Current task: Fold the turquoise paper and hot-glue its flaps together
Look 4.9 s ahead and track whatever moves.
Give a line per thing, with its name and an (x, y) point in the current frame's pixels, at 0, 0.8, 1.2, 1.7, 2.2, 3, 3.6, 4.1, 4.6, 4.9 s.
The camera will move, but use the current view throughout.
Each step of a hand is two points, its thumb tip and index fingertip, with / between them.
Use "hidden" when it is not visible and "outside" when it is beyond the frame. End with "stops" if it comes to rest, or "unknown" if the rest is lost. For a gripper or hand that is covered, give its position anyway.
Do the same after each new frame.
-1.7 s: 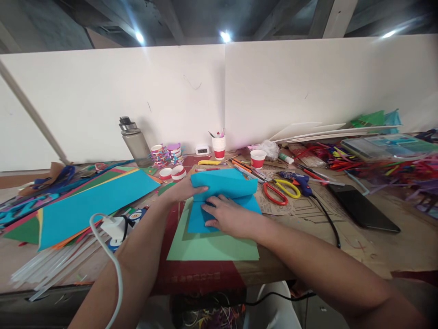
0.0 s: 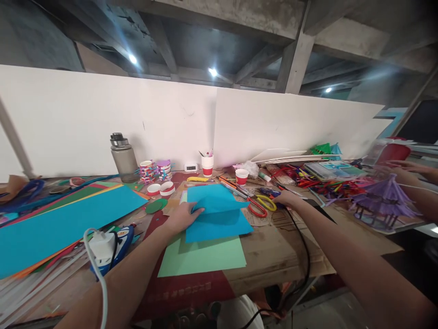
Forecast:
turquoise folded paper: (216, 213) (202, 185) (214, 210) (211, 208) (210, 210) (208, 209) (209, 209) (211, 209) (210, 208) (207, 209)
blue hot glue gun: (275, 196) (248, 159) (258, 166) (248, 167) (229, 185) (212, 207) (228, 201) (236, 199) (235, 200) (212, 209)
left hand: (205, 207)/(199, 210) (181, 186)/(180, 187) (202, 215)/(209, 209) (198, 199)/(194, 201) (196, 198)/(195, 201) (197, 198)/(198, 203) (196, 198)/(197, 206) (196, 197)/(196, 203) (196, 197)/(195, 207) (198, 198)/(192, 208)
right hand: (271, 196)/(274, 195) (242, 175)/(245, 169) (250, 176)/(256, 171) (244, 176)/(246, 174) (228, 198)/(225, 191) (220, 216)/(219, 207) (234, 209)/(234, 202) (239, 206)/(241, 201) (239, 206)/(241, 203) (220, 216)/(221, 211)

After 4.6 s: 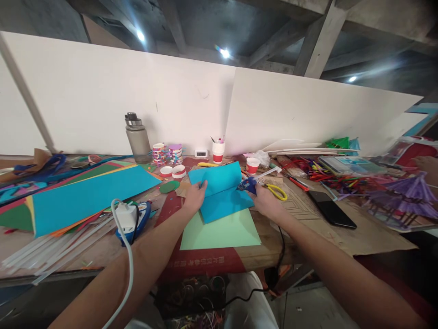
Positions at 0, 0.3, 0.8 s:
blue hot glue gun: (248, 185) (225, 192) (222, 192)
right hand: (249, 192)/(251, 189) (230, 200)/(231, 195) (226, 201)/(227, 196)

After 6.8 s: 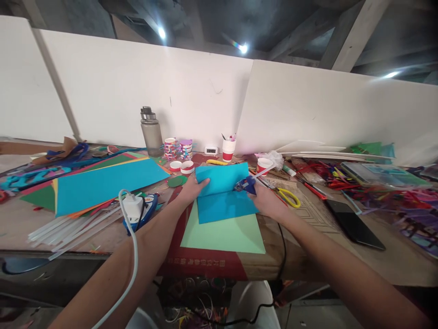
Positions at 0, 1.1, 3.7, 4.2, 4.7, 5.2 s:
blue hot glue gun: (245, 185) (258, 184) (224, 195) (233, 189) (240, 188) (247, 188)
right hand: (247, 195)/(247, 188) (258, 191)/(258, 188) (229, 203)/(230, 200) (236, 198)/(236, 196) unknown

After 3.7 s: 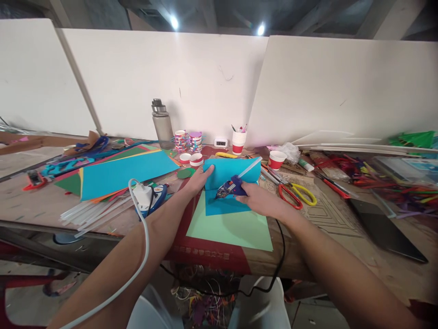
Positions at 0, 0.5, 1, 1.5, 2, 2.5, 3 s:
blue hot glue gun: (231, 187) (240, 182) (248, 181) (256, 181) (256, 182) (275, 182) (273, 179)
right hand: (236, 196)/(237, 193) (243, 192)/(244, 189) unknown

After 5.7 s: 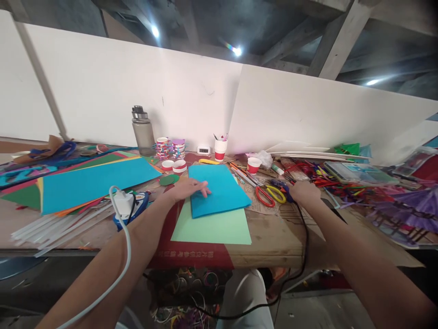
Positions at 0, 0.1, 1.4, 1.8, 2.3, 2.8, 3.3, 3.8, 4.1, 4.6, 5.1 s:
left hand: (209, 181)/(207, 195) (213, 185)/(212, 183) (216, 199)/(212, 184) (213, 190)/(212, 180) (215, 192)/(209, 180) unknown
right hand: (285, 181)/(286, 185) (270, 177)/(268, 179) (221, 198)/(225, 186) (210, 187)/(214, 178) (214, 191)/(219, 182) (222, 206)/(229, 192) (214, 192)/(219, 183) (216, 190)/(221, 182) (215, 191)/(220, 182) (220, 178)/(226, 167) (213, 182)/(216, 174)

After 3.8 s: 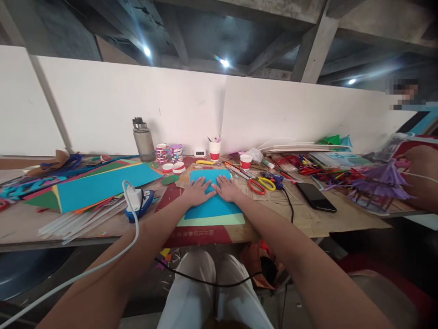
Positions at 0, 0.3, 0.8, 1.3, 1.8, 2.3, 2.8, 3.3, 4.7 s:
left hand: (216, 193)/(210, 182) (217, 196)/(209, 182) (213, 185)/(205, 177) (220, 188)/(214, 175) (220, 188)/(214, 176) (218, 192)/(214, 179) (216, 189)/(214, 180) (215, 189)/(213, 181) (211, 179)/(211, 182)
right hand: (213, 185)/(217, 179) (212, 187)/(217, 179) (216, 174)/(221, 164) (210, 179)/(212, 173) (211, 181)/(212, 176) (215, 183)/(209, 175) (222, 176)/(217, 174) (221, 210)/(215, 200) (220, 195)/(225, 200)

